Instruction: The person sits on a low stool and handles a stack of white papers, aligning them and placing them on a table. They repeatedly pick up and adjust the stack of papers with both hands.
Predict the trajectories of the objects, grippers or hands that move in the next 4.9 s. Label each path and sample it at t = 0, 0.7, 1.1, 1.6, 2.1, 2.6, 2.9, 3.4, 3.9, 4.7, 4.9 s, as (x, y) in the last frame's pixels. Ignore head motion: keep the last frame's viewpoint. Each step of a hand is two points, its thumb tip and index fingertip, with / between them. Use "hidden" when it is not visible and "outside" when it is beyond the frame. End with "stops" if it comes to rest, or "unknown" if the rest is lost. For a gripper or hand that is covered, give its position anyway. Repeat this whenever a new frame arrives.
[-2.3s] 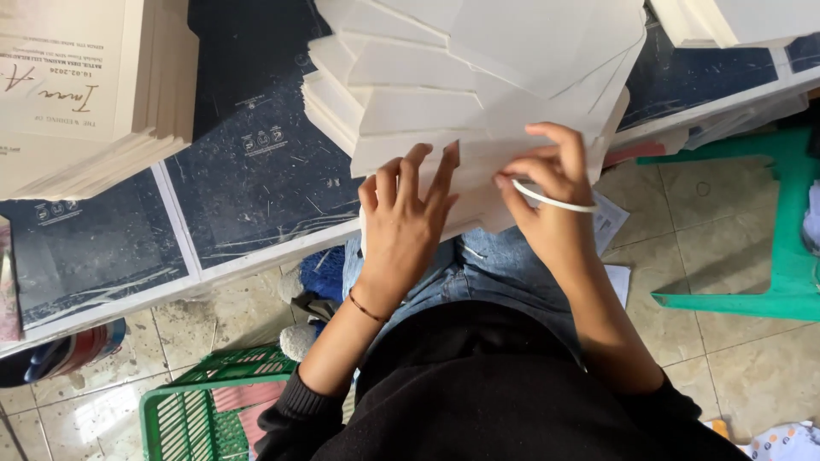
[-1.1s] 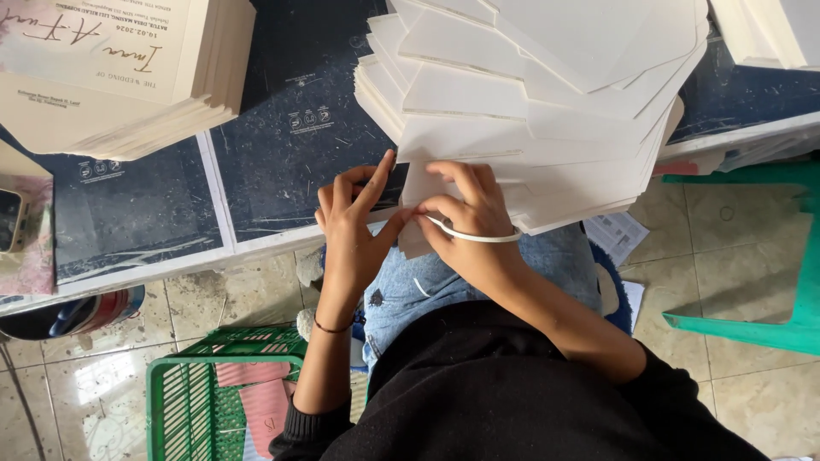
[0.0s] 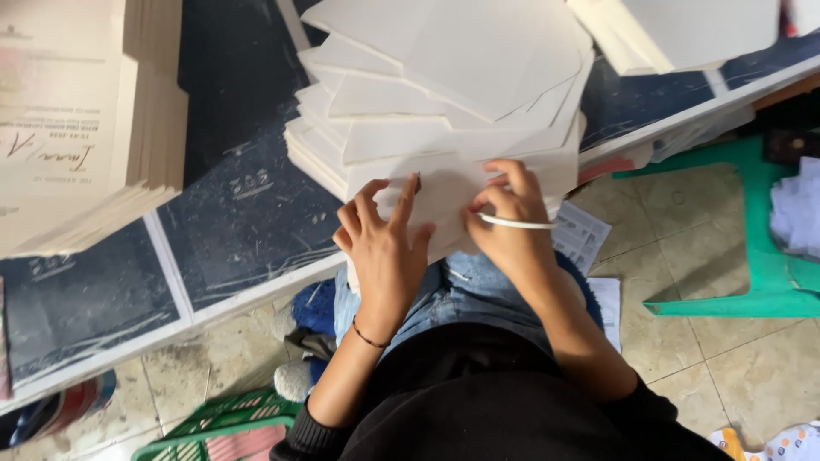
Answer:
thin white tape roll: (518, 223) (515, 207) (521, 210) (519, 242) (509, 252) (501, 256) (497, 259) (497, 259) (494, 261) (453, 274) (452, 274)
small dark cutter blade: (416, 182) (430, 196) (440, 195) (413, 213) (385, 231) (356, 250) (361, 252) (354, 248) (349, 241) (340, 230) (346, 232)
left hand: (428, 233)/(414, 179) (410, 228)/(428, 195) (412, 229)/(437, 193) (437, 212)/(456, 180) (407, 236)/(405, 194) (391, 275)/(349, 242) (386, 272)/(354, 243) (394, 276)/(350, 243) (392, 284)/(359, 251) (357, 269)/(328, 223) (360, 272)/(334, 225)
right hand: (468, 213)/(479, 210) (463, 192)/(468, 187) (466, 193)/(470, 191) (463, 204)/(467, 204) (447, 247)/(453, 228) (438, 248)/(444, 231) (435, 244)/(439, 231) (436, 242)/(439, 229) (434, 242)/(438, 231) (391, 272)/(392, 269) (392, 272)/(395, 270)

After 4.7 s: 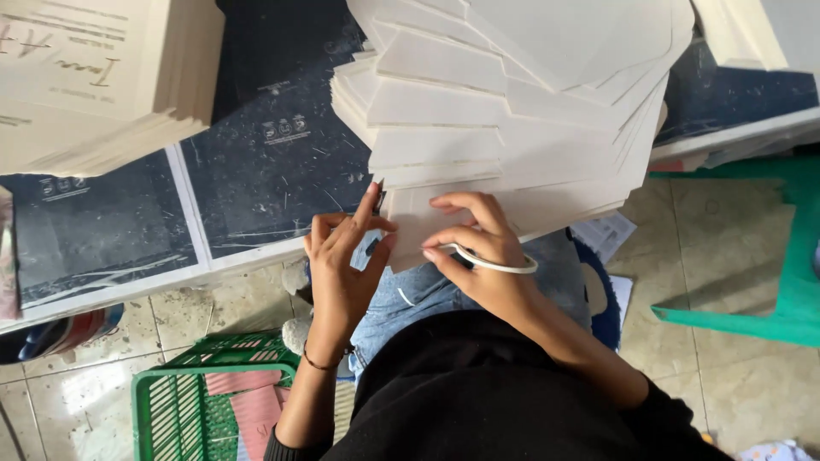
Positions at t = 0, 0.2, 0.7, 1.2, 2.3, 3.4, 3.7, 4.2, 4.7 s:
thin white tape roll: (495, 261) (493, 260) (505, 275) (595, 226) (611, 132) (600, 144) (595, 159) (584, 183) (508, 236)
fanned stack of white papers: (506, 102) (506, 102) (506, 102) (506, 102) (537, 50) (516, 41) (511, 70) stops
small dark cutter blade: (379, 195) (385, 198) (394, 202) (456, 197) hidden hidden hidden hidden (400, 161)
left hand: (390, 239)/(369, 186) (392, 242)/(375, 189) (413, 249)/(388, 196) (451, 238)/(460, 190) (421, 191)/(344, 131) (473, 216)/(403, 182) (519, 223)/(484, 137) (524, 217)/(516, 130) (402, 217)/(395, 151)
right hand: (427, 249)/(429, 245) (427, 248)/(431, 247) (450, 240)/(453, 233) (536, 208)/(548, 205) (560, 149)/(541, 139) (534, 136)/(534, 120) (542, 141)/(536, 121) (533, 157)/(540, 159) (445, 224)/(447, 220)

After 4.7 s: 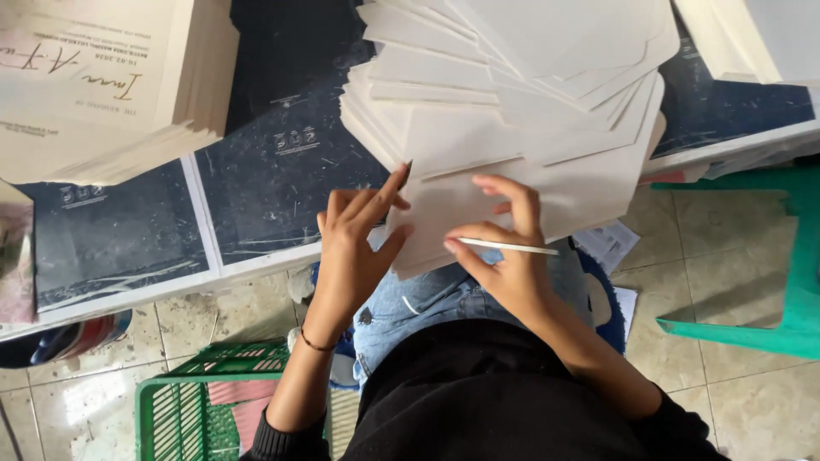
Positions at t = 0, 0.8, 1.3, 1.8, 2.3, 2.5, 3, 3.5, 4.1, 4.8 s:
thin white tape roll: (510, 246) (513, 251) (584, 211) (640, 210) (581, 210) (593, 262) (482, 243) (543, 216) (592, 205) (564, 222)
fanned stack of white papers: (506, 102) (506, 102) (506, 102) (562, 31) (518, 104) stops
small dark cutter blade: (406, 173) (393, 186) (434, 184) hidden hidden hidden (400, 194) (392, 192) (518, 178) (443, 182)
left hand: (408, 227)/(401, 163) (405, 241)/(385, 179) (437, 231)/(437, 176) (481, 145)/(541, 102) (471, 217)/(502, 185) (474, 210)/(506, 180) (397, 239)/(396, 189) (403, 242)/(387, 187) (507, 234)/(516, 171) (474, 217)/(504, 192)
right hand: (449, 234)/(451, 229) (456, 229)/(465, 216) (522, 210)/(538, 208) (563, 178)/(573, 181) (523, 195)/(531, 197) (522, 216)/(532, 224) (421, 245)/(426, 244) (481, 222)/(495, 220) (529, 206)/(548, 208) (514, 206)/(520, 206)

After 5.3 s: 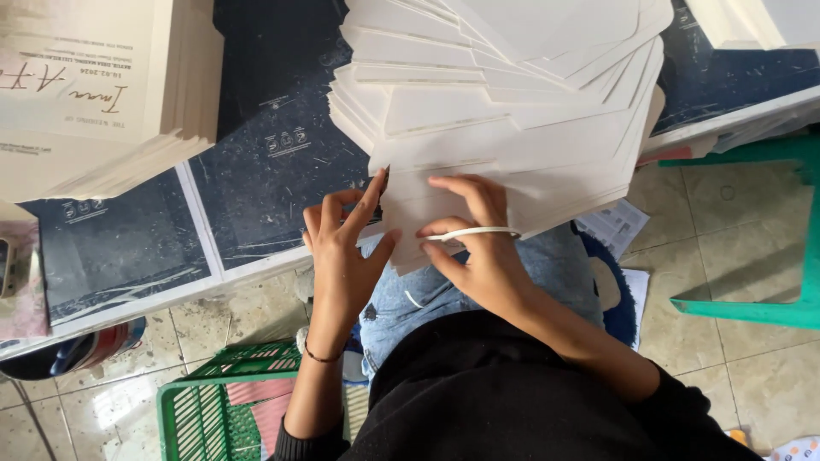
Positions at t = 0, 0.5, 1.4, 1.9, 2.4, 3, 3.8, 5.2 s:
thin white tape roll: (479, 232) (514, 212) (582, 190) (577, 221) (459, 233) (584, 198) (598, 175) (447, 222)
fanned stack of white papers: (500, 102) (500, 102) (500, 102) (500, 102) (500, 102) (500, 102) (509, 85) (498, 101)
small dark cutter blade: (384, 179) (382, 188) (500, 131) (429, 162) (370, 188) (370, 184) (512, 136) (375, 185)
left hand: (394, 235)/(379, 174) (400, 240)/(375, 185) (468, 166)/(500, 134) (474, 205)/(504, 179) (384, 244)/(363, 184) (402, 245)/(365, 179) (487, 188)/(515, 128) (378, 233)/(368, 181)
right hand: (425, 242)/(422, 232) (459, 216)/(471, 214) (524, 169)/(540, 173) (511, 201)/(519, 201) (410, 243)/(412, 240) (514, 202)/(533, 199) (526, 168)/(554, 177) (398, 241)/(394, 231)

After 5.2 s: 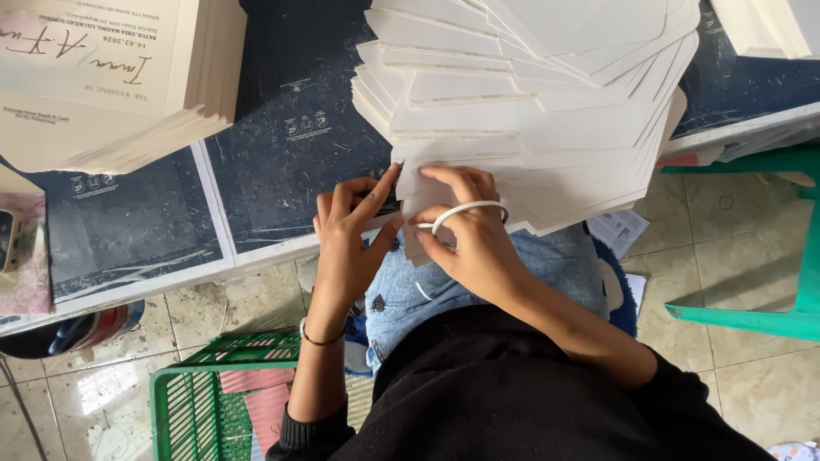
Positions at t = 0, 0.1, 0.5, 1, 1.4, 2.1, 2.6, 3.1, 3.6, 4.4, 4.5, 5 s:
thin white tape roll: (469, 214) (472, 214) (551, 208) (593, 178) (608, 185) (591, 201) (509, 233) (516, 232) (604, 191) (593, 188) (589, 194) (580, 217)
small dark cutter blade: (398, 173) (399, 172) (399, 170) (408, 157) (519, 145) (452, 160) (409, 170) (406, 184) (494, 174) (514, 181) (496, 180) (407, 178)
left hand: (398, 222)/(392, 169) (404, 224)/(393, 169) (409, 227)/(394, 166) (424, 220)/(413, 153) (498, 188)/(516, 143) (482, 208)/(521, 175) (411, 231)/(405, 168) (418, 242)/(399, 183) (489, 234)/(499, 172) (482, 201)/(516, 175) (490, 199)/(522, 172) (398, 216)/(401, 172)
right hand: (418, 231)/(415, 221) (419, 231)/(417, 219) (490, 209)/(505, 208) (529, 198)/(545, 197) (548, 170)/(563, 174) (538, 186)/(546, 189) (458, 240)/(461, 231) (462, 229)/(473, 224) (544, 203)/(559, 201) (540, 181)/(549, 180) (532, 186)/(543, 188) (520, 196)/(525, 195)

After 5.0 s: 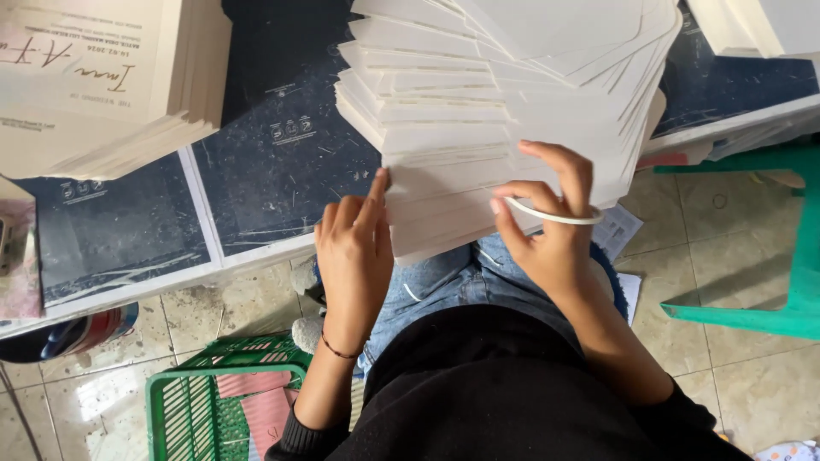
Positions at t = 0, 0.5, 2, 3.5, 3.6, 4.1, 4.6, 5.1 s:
thin white tape roll: (553, 214) (465, 227) (618, 159) (459, 212) (462, 210) (587, 181) (585, 189) (548, 166)
left hand: (379, 216)/(380, 173) (394, 229)/(384, 177) (488, 205)/(522, 157) (394, 224)/(382, 170) (400, 226)/(381, 169) (404, 228)/(387, 171) (490, 209)/(507, 171) (477, 177)/(503, 157)
right hand: (496, 195)/(500, 193) (417, 237)/(414, 233) (540, 171)/(560, 175) (415, 225)/(419, 223) (415, 224)/(421, 223) (522, 190)/(537, 187) (525, 186)/(541, 187) (517, 175)/(523, 177)

